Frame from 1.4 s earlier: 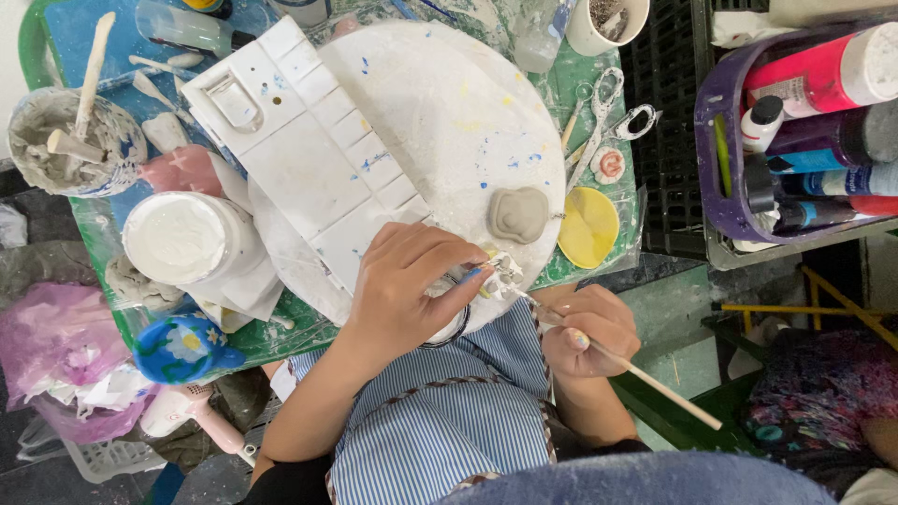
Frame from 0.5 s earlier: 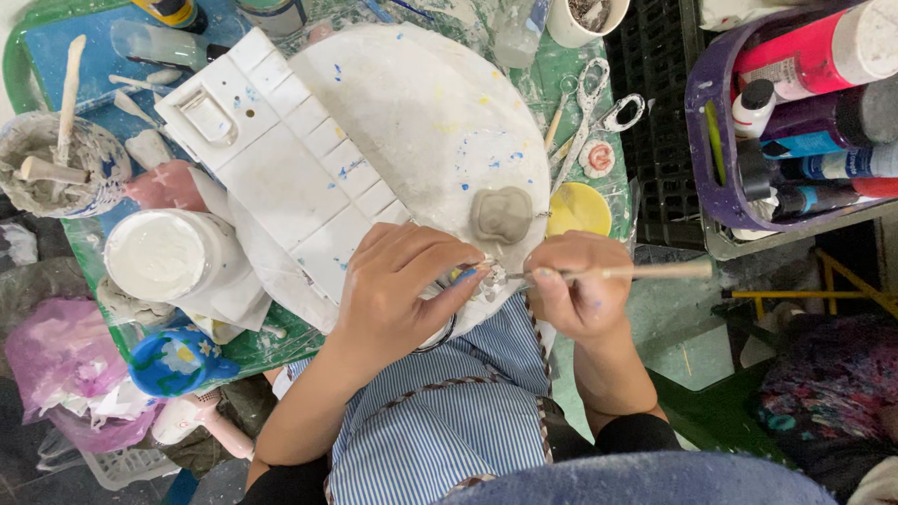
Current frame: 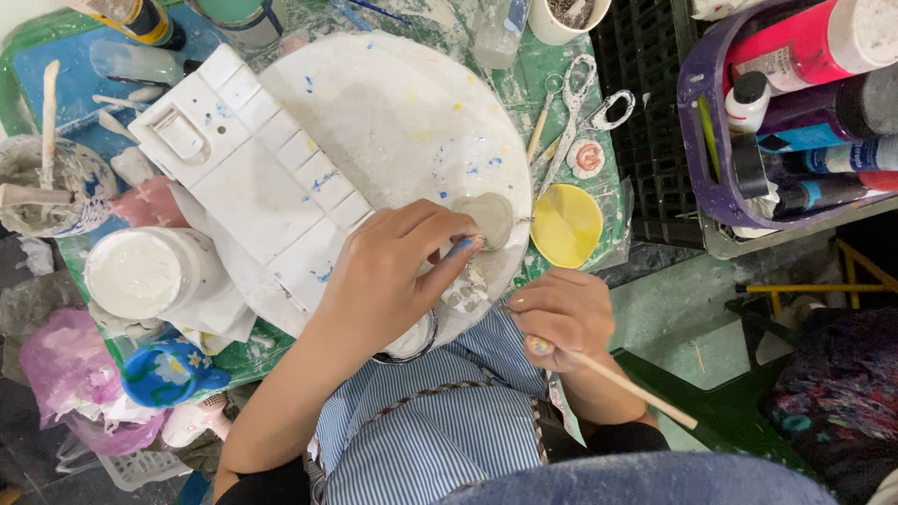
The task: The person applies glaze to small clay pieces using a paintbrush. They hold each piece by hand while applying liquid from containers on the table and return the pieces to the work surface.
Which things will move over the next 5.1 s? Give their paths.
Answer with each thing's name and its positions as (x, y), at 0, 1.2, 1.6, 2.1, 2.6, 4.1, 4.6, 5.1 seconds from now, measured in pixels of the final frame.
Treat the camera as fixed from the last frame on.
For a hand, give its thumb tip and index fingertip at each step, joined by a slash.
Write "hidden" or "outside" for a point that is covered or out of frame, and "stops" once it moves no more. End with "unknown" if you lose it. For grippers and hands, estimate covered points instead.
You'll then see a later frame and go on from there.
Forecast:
wooden-handled paintbrush: (596, 366) (584, 361) (587, 262) (574, 271) (591, 269) (629, 298) (534, 288) (466, 262)
white and yellow spotted clay keychain: (466, 289) (466, 290) (466, 289) (466, 290) (466, 290) (469, 291) (404, 307) (286, 214)
left hand: (471, 254)/(466, 235) (482, 243)/(482, 218) (485, 244)/(487, 213) (481, 243)/(483, 213) (481, 241)/(482, 213) (458, 256)/(454, 225) (434, 281)/(430, 242) (276, 176)/(244, 118)
right hand: (519, 331)/(520, 312) (508, 318)/(514, 305) (517, 261)/(521, 266) (497, 263)/(512, 262) (519, 262)/(519, 267) (615, 286)/(595, 271) (501, 274)/(510, 260) (412, 244)/(428, 219)

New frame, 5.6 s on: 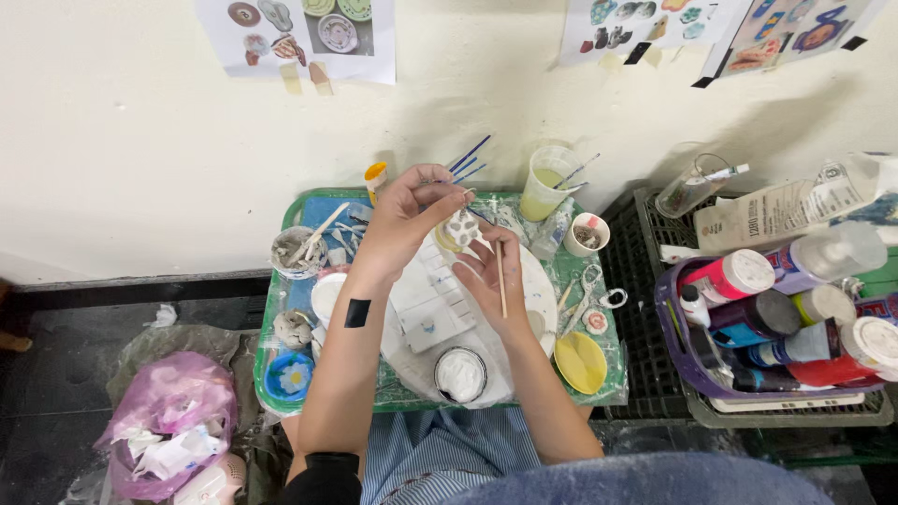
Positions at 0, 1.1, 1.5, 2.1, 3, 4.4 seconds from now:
wooden-handled paintbrush: (500, 264) (503, 287) (504, 300) (585, 330) (554, 351) (534, 345)
white and yellow spotted clay keychain: (460, 229) (460, 281) (466, 294) (449, 292) (455, 292) (457, 296)
left hand: (458, 199)/(454, 181) (442, 282)/(439, 254) (453, 298)/(451, 270) (427, 281)/(417, 264) (430, 277)/(424, 266) (435, 277)/(424, 268)
right hand: (457, 271)/(485, 240) (471, 299)/(483, 272) (474, 313)/(487, 290) (561, 325)/(545, 323) (527, 356)/(529, 350) (502, 333)/(507, 329)

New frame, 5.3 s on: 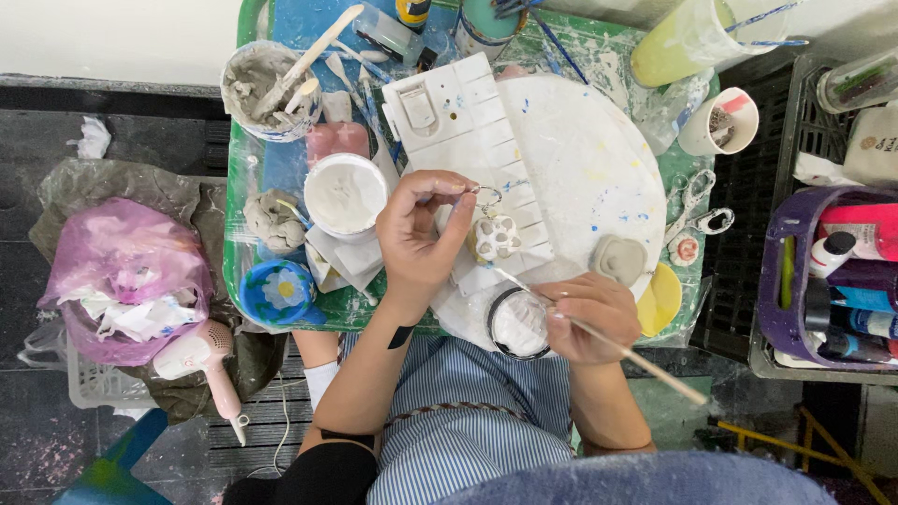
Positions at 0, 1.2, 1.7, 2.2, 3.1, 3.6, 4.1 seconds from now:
wooden-handled paintbrush: (595, 334) (612, 319) (607, 326) (593, 318) (591, 331) stops
right hand: (550, 302)/(559, 301) (544, 280)/(560, 277) (563, 296)/(564, 290) (534, 286)/(555, 286) (534, 296)/(561, 295) (527, 286)/(557, 290) (532, 284)/(560, 288)

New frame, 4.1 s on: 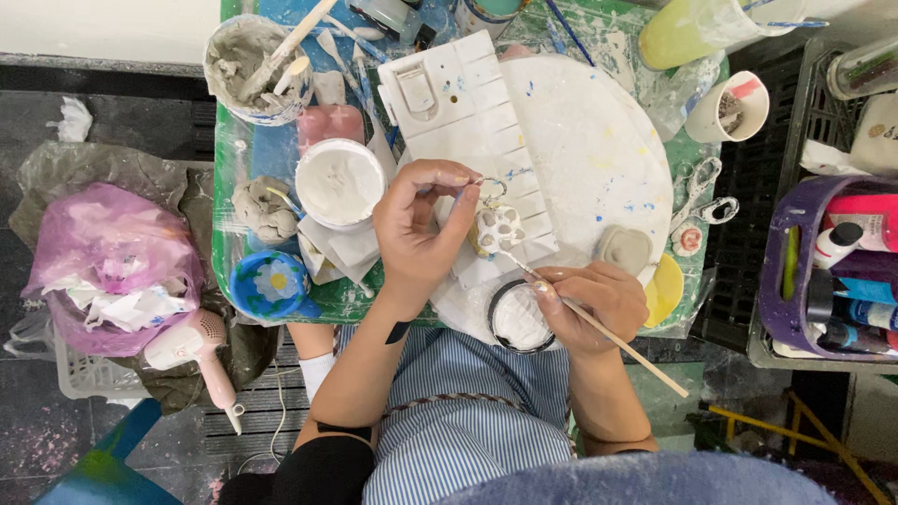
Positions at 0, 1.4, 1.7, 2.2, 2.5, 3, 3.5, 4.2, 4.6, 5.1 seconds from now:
wooden-handled paintbrush: (592, 321) (614, 326) (606, 319) (611, 317) (604, 326) (602, 325) (619, 320) (663, 320) (659, 307) (686, 275)
white and yellow spotted clay keychain: (497, 229) (499, 229) (501, 229) (500, 231) (501, 231) (501, 230) (501, 231) (511, 242) (518, 225) (538, 241)
left hand: (473, 193)/(459, 178) (472, 195)/(459, 179) (472, 194)/(459, 178) (470, 193)/(458, 180) (470, 193)/(458, 180) (471, 193)/(457, 179) (473, 193)/(459, 179) (501, 208)/(498, 192) (519, 181)/(515, 162) (533, 210)/(529, 196)
right hand: (536, 276)/(565, 281) (568, 275)/(587, 285) (557, 271)/(577, 278) (568, 265)/(590, 275) (555, 274)/(576, 284) (549, 274)/(573, 283) (572, 271)/(591, 282) (642, 286)/(645, 290) (636, 269)/(642, 277) (661, 234)/(668, 243)

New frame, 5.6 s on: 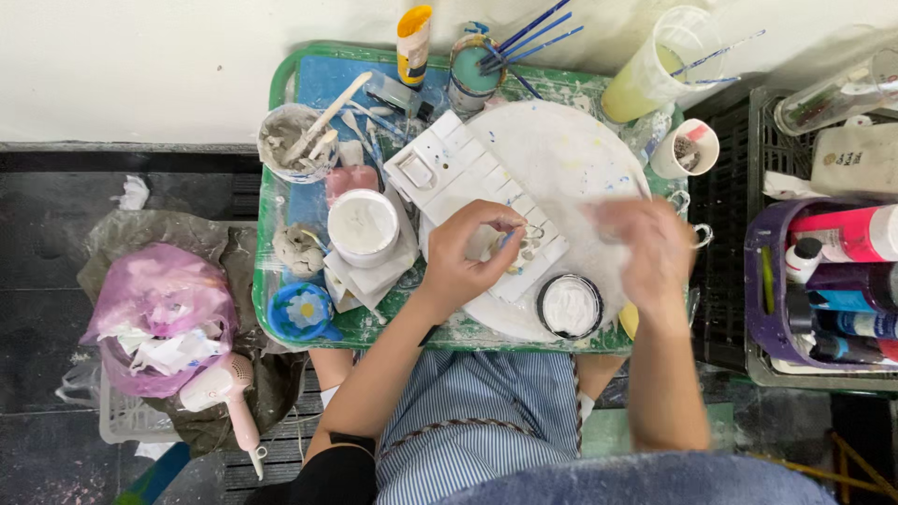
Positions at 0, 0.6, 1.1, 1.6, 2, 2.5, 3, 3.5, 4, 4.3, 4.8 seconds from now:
wooden-handled paintbrush: (648, 245) (529, 123) (616, 351) (664, 360) (664, 200) (648, 335) (664, 365) (647, 357) (642, 344) stops
white and yellow spotted clay keychain: (522, 250) (519, 264) (519, 267) (527, 259) (529, 267) (557, 269) (592, 263) (596, 256) stops
black jar of white paint: (570, 306) (570, 306) (569, 328) (620, 312) (612, 174) (529, 144) stops
white rectangular plastic palette: (474, 203) (495, 212) (524, 213) (524, 213) (524, 213) (526, 221) (536, 241) stops
left hand: (517, 234)/(515, 217) (499, 222)/(492, 213) (511, 214)/(503, 202) (514, 201)/(507, 186) (499, 218)/(489, 205) (534, 240)/(535, 222) (542, 242)/(547, 232) (546, 255)/(551, 247) stops
right hand: (635, 215)/(609, 215) (495, 132)/(519, 123) (552, 368)/(617, 341) (607, 340)/(664, 327) (603, 207)/(667, 177) (660, 288)/(648, 288) (673, 342)/(646, 327) (612, 327)/(625, 322) (606, 311)/(617, 309) stops

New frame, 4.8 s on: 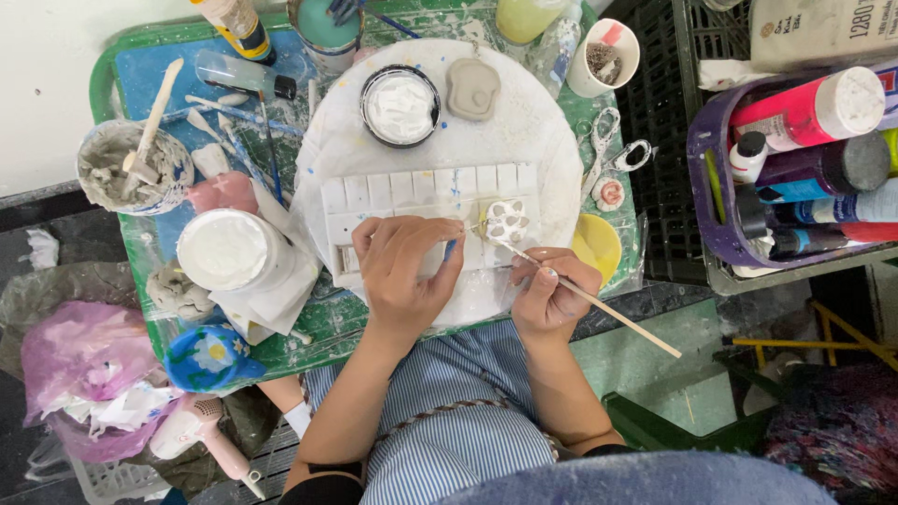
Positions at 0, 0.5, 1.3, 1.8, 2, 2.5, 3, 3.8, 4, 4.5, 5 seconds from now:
wooden-handled paintbrush: (585, 296) (592, 300) (594, 303) (672, 238) (575, 130) (182, 206) (210, 185) (252, 175) (467, 134) (596, 304) (595, 310)
white and yellow spotted clay keychain: (505, 220) (505, 221) (507, 222) (505, 228) (499, 231) hidden hidden hidden (490, 233) (498, 241) (501, 231)
right hand: (543, 273)/(557, 263) (549, 273)/(560, 265) (553, 278)/(563, 267) (621, 208)/(621, 212) (523, 120)/(508, 116) (173, 240)/(173, 223) (198, 222)/(217, 194) (239, 204)/(233, 187) (445, 137)/(425, 130) (583, 299)/(577, 284) (570, 305)/(578, 284)

